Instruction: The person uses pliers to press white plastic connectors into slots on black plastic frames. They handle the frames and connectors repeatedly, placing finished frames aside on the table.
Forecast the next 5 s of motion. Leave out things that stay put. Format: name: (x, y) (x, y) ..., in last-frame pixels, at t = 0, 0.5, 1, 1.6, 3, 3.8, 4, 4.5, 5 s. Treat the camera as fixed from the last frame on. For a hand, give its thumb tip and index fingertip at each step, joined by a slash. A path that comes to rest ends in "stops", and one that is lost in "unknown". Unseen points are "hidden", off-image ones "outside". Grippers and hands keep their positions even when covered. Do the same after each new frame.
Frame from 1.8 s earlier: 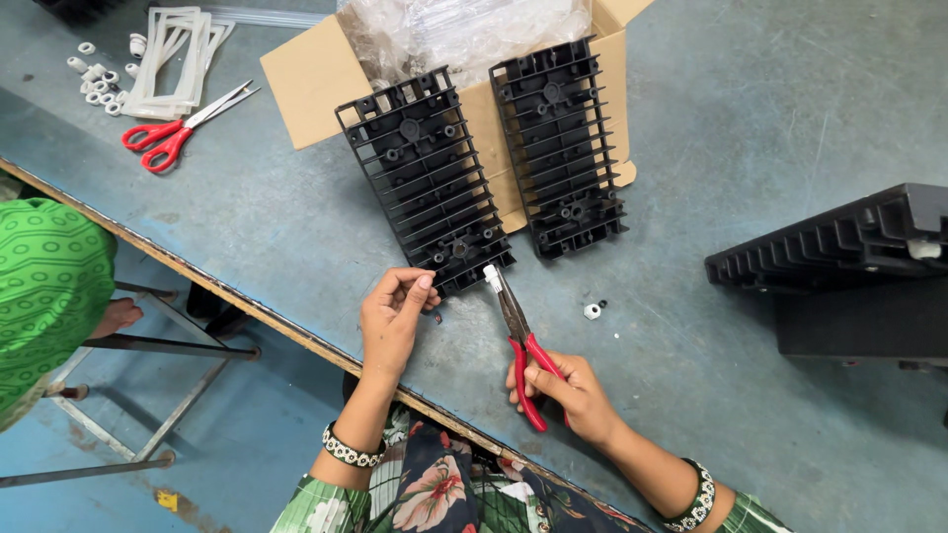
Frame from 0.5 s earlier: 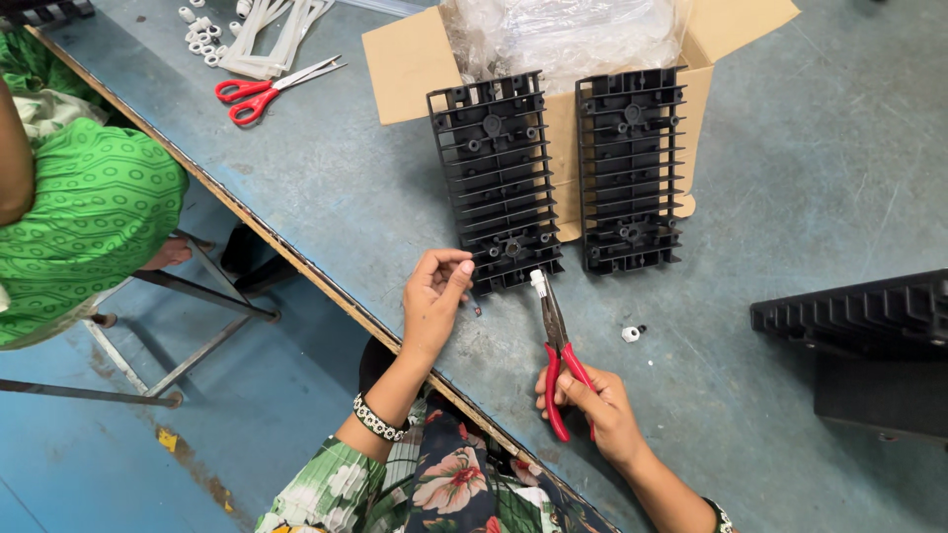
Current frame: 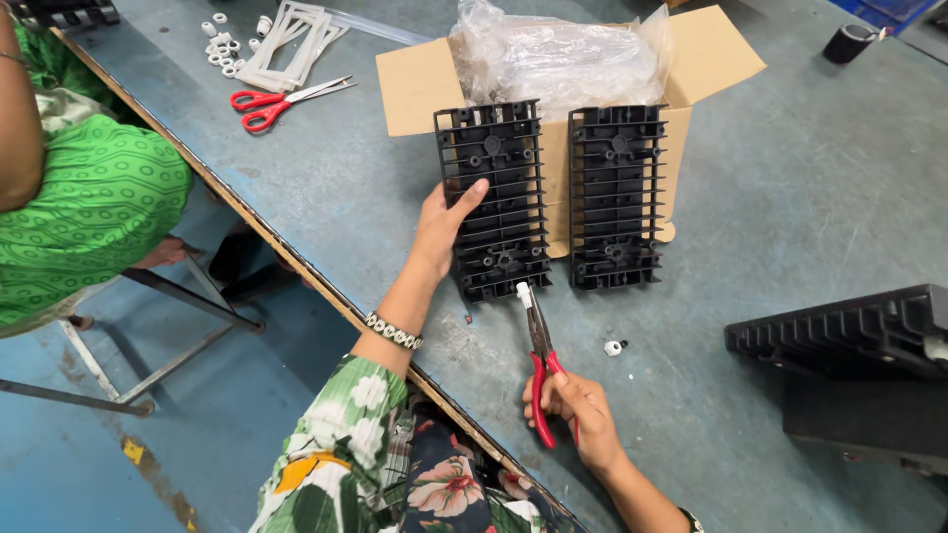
black finned plastic frame: (493, 200) (519, 216) (510, 207) (506, 208) (525, 213) (527, 215) (529, 214) (527, 210) (533, 216)
red-handled pliers: (544, 360) (540, 356) (554, 339) (542, 331) (547, 336) (532, 345) stops
white plastic connector: (524, 293) (523, 289) (528, 278) (506, 281) (515, 286) stops
left hand: (480, 187)/(483, 183) (512, 238)/(493, 200) (504, 236)/(491, 196) (499, 236)/(487, 197) (512, 254)/(500, 213) stops
right hand: (564, 376)/(548, 405) (556, 377)/(537, 400) (544, 369)/(567, 350) (535, 363)/(555, 323) (540, 363)/(564, 338) (554, 354)/(535, 356) (558, 350)/(525, 357) (563, 351)/(522, 350) (558, 352)/(546, 382)

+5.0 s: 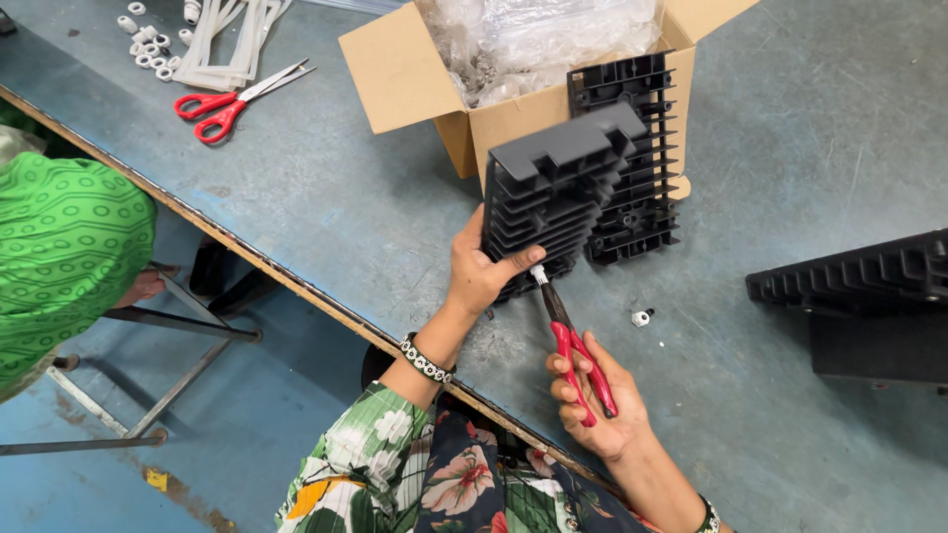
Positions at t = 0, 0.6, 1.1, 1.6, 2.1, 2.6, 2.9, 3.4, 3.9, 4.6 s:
black finned plastic frame: (551, 200) (546, 196) (545, 193) (535, 191) (539, 189) (542, 187) (546, 188) (543, 187) (550, 184) (532, 187)
red-handled pliers: (564, 329) (560, 327) (562, 334) (581, 322) (577, 319) (580, 314) (581, 315) (579, 315) (582, 316) (569, 314)
left hand: (541, 250)/(520, 203) (537, 245)/(518, 199) (535, 242)/(518, 197) (531, 233)/(513, 193) (533, 235)/(513, 194) (533, 238)/(520, 202) (536, 243)/(526, 218) (534, 239)/(526, 216) (537, 238)/(529, 214) (526, 224)/(521, 208)
right hand: (593, 335)/(587, 368) (583, 370)/(561, 352) (585, 383)/(572, 373) (576, 358)/(605, 336) (564, 353)/(590, 314) (574, 340)/(592, 312) (578, 337)/(597, 316) (586, 332)/(583, 322) (607, 312)/(574, 319) (592, 343)/(579, 341)

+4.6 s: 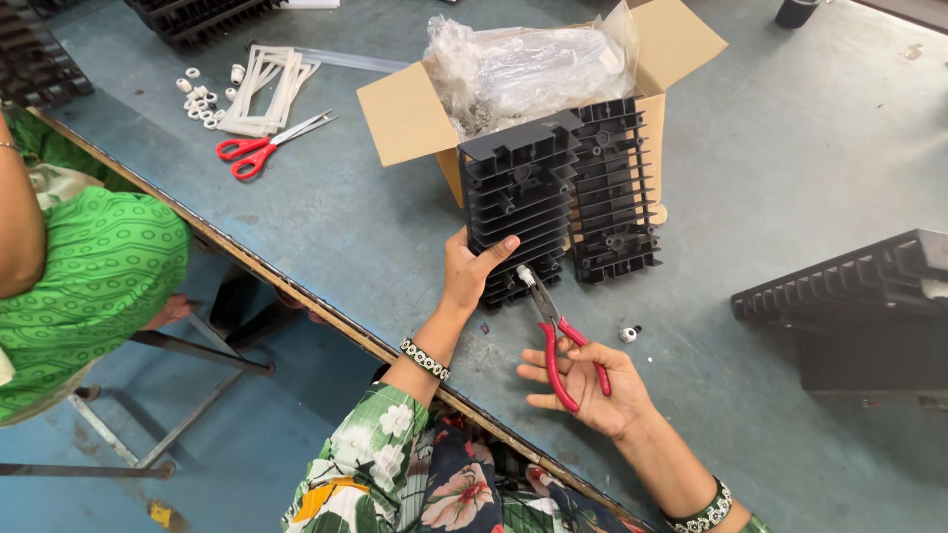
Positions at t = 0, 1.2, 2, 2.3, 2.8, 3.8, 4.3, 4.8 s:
black finned plastic frame: (518, 207) (529, 212) (521, 212) (524, 209) (537, 214) stops
red-handled pliers: (554, 323) (558, 321) (558, 337) (576, 353) (565, 339) (560, 330) stops
left hand: (513, 239)/(510, 226) (520, 249)/(515, 235) (513, 243)/(510, 229) (512, 244)/(510, 230) (520, 252)/(518, 232) stops
right hand: (576, 350)/(564, 348) (590, 354)/(573, 346) (597, 378)/(547, 366) (585, 400)/(573, 402) (581, 383)/(574, 385) (549, 357)/(575, 352) (554, 355)/(570, 358) (574, 340)/(569, 376)

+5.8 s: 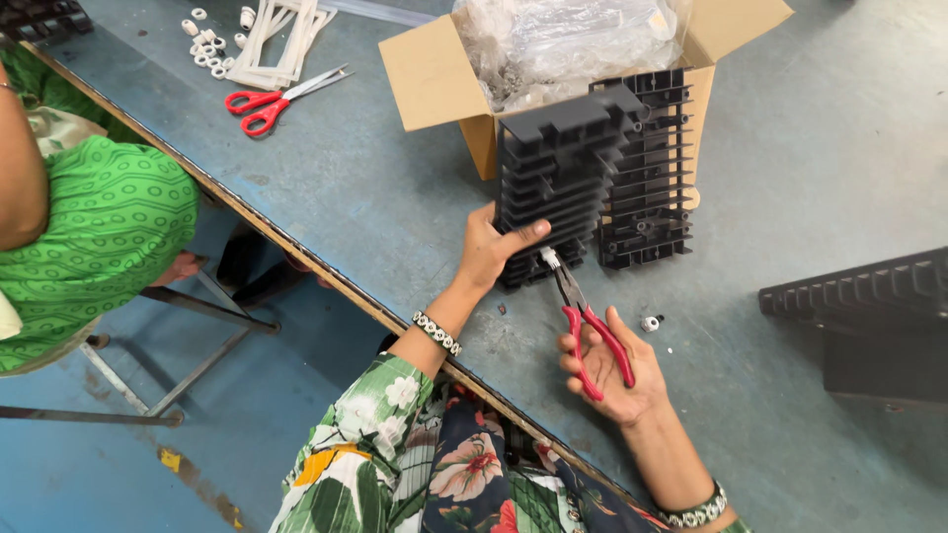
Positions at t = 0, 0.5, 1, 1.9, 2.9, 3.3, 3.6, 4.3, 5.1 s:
right hand: (610, 313)/(597, 343) (590, 366)/(563, 349) (573, 345)/(594, 331) (564, 332)/(586, 335) (613, 316)/(586, 347) (582, 356)/(568, 345) (592, 357)/(595, 323) (582, 333)/(594, 283) (573, 345)/(564, 320)

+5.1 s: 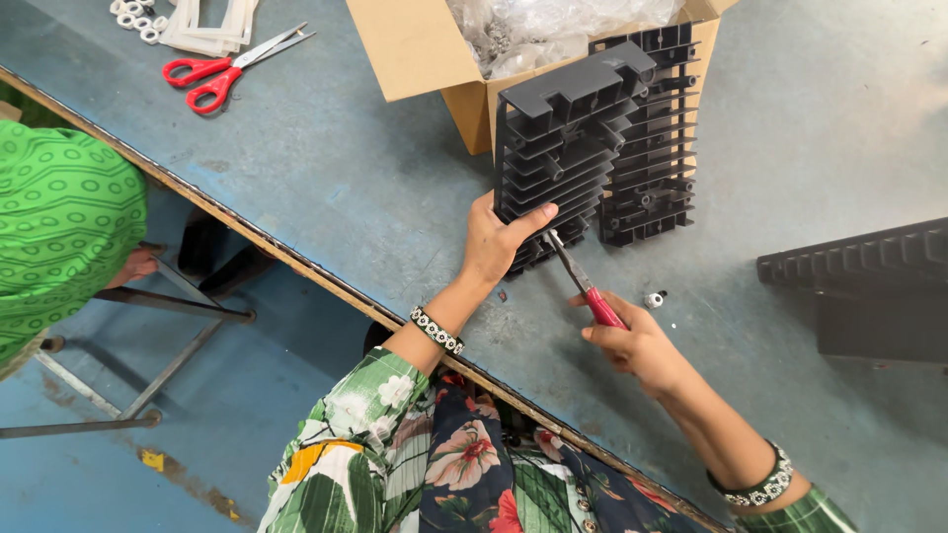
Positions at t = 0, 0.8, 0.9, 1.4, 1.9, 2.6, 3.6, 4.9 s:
black finned plastic frame: (563, 155) (569, 166) (569, 169) (576, 167) (578, 164) (572, 168) (588, 170) (608, 177)
left hand: (549, 208)/(550, 193) (553, 214)/(553, 199) (552, 211)/(552, 198) (557, 213)/(557, 199) (558, 217)/(556, 206) (553, 215)/(551, 204) (557, 221)/(556, 208) (562, 236)/(554, 218)
right hand: (586, 333)/(572, 305) (619, 332)/(589, 322) (614, 338)/(588, 322) (594, 328)/(623, 303) (627, 326)/(605, 308) (603, 341)/(603, 319) (622, 333)/(602, 331) (597, 349)/(560, 316)

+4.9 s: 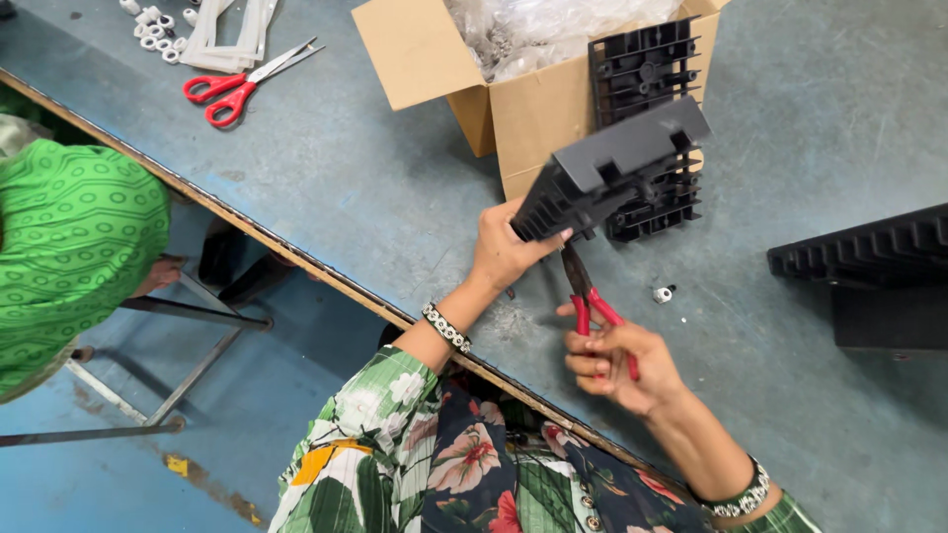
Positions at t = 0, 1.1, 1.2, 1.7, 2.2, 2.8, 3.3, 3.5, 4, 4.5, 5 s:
black finned plastic frame: (607, 175) (580, 159) (572, 157) (552, 171) (517, 288) (517, 205) (550, 174) (542, 173) (550, 165) stops
red-handled pliers: (587, 298) (596, 297) (596, 301) (650, 308) (682, 322) (681, 326) (677, 320) (688, 311) (665, 312) (643, 335) (663, 337)
white plastic connector: hidden (558, 241) (559, 243) (634, 238) (672, 242) (652, 263) (659, 251) (685, 237) (651, 239) (617, 276) (620, 297)
left hand: (565, 234)/(557, 216) (557, 208)/(555, 195) (554, 203)/(552, 189) (555, 203)/(548, 184) (447, 289)/(494, 259) (520, 259)/(498, 237) (544, 196)/(538, 180) (539, 191)/(533, 175) (472, 162)/(462, 151) (609, 284)/(618, 256) (610, 299)/(624, 280)
right hand: (602, 343)/(565, 312) (610, 340)/(582, 328) (609, 347)/(591, 336) (646, 361)/(640, 348) (673, 367)/(672, 356) (674, 351)/(681, 339) (669, 352)/(670, 338) (673, 349)/(673, 342) (655, 357)/(654, 353) (643, 368)/(641, 364) (663, 356)/(664, 350)

